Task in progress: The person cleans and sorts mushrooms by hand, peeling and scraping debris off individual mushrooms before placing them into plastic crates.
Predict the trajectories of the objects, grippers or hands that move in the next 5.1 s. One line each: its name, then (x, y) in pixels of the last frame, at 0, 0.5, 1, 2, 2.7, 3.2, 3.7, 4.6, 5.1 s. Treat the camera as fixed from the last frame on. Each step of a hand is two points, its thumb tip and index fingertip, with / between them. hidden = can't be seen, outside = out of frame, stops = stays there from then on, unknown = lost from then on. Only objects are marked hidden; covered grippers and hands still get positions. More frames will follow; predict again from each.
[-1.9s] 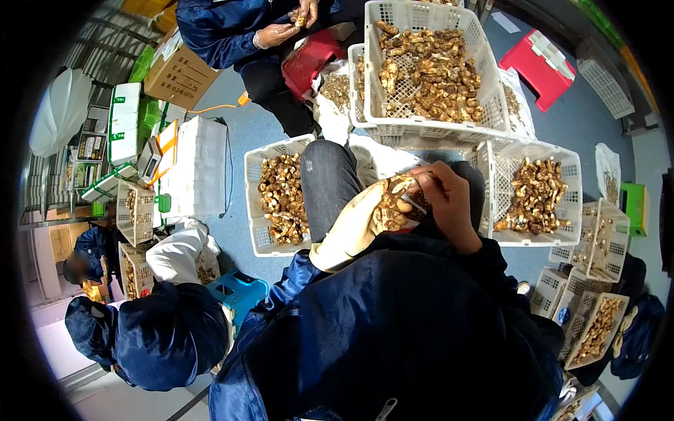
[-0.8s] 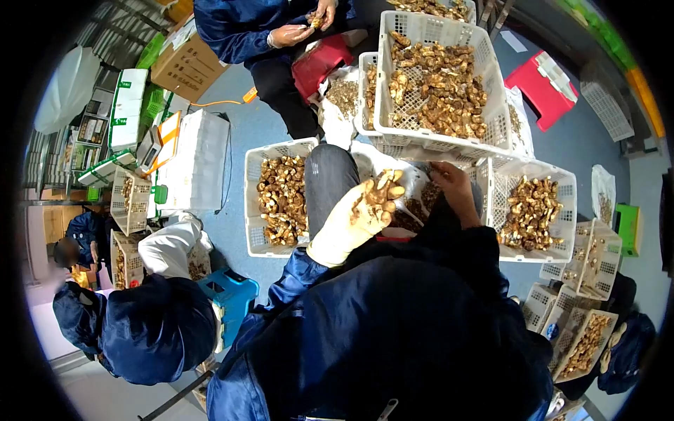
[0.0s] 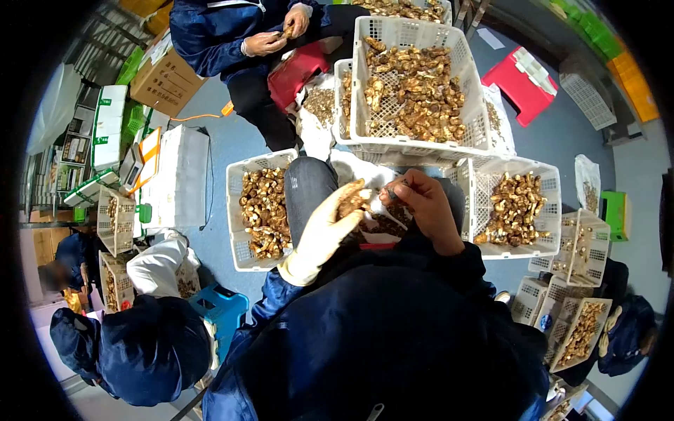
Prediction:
small scraping knife: (391, 192) (427, 162) hidden hidden hidden hidden (395, 176) hidden hidden
left hand: (360, 213)/(360, 183) (250, 187)/(245, 185) (260, 211)/(259, 208) (280, 261)/(280, 262) (290, 242)/(294, 247) (294, 262)/(293, 262) (310, 246)/(302, 246) (312, 177)/(328, 164) (348, 187)/(356, 183)
right hand: (397, 185)/(394, 194) (424, 159)/(427, 166) (422, 108)/(424, 107) (425, 117)/(425, 113) (447, 115)/(450, 117) (479, 218)/(477, 220) (406, 169)/(404, 172) (494, 217)/(495, 216) (488, 209)/(486, 214)

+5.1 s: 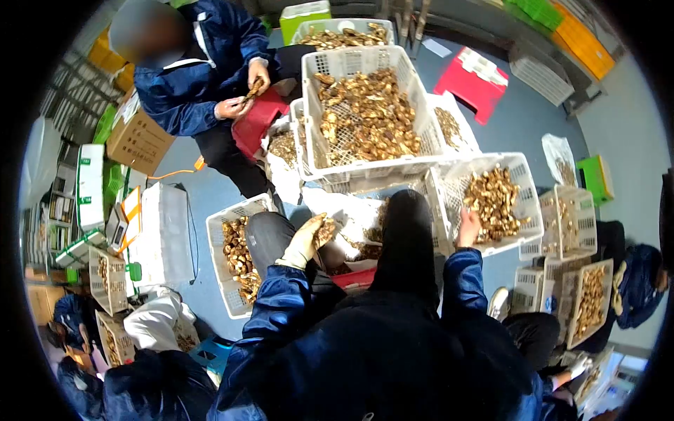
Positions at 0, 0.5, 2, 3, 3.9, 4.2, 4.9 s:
left hand: (318, 219)/(325, 215) (261, 244)/(273, 229) (269, 257)/(266, 257) (409, 193)/(414, 179) (252, 223)/(258, 227) (225, 159)/(226, 161) (261, 192)/(272, 197)
right hand: (460, 211)/(459, 216) (361, 166)/(361, 156) (455, 202)/(448, 200) (401, 225)/(401, 220) (544, 323)/(543, 334) (481, 400)/(474, 405) outside

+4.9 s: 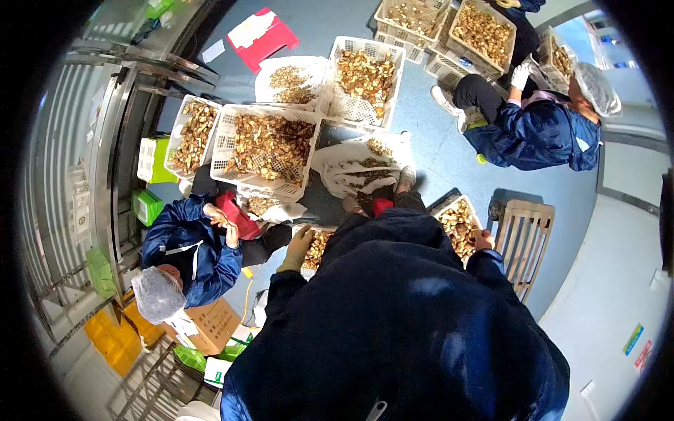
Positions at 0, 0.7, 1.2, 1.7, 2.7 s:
left hand: (310, 229)/(311, 225) (316, 204)/(316, 202) (396, 138)/(393, 142) (548, 155)/(543, 156) (584, 199)/(580, 202)
right hand: (473, 232)/(474, 233) (451, 245)/(451, 248) (495, 256)/(490, 256) (461, 291)/(459, 290) (468, 261)/(467, 257)

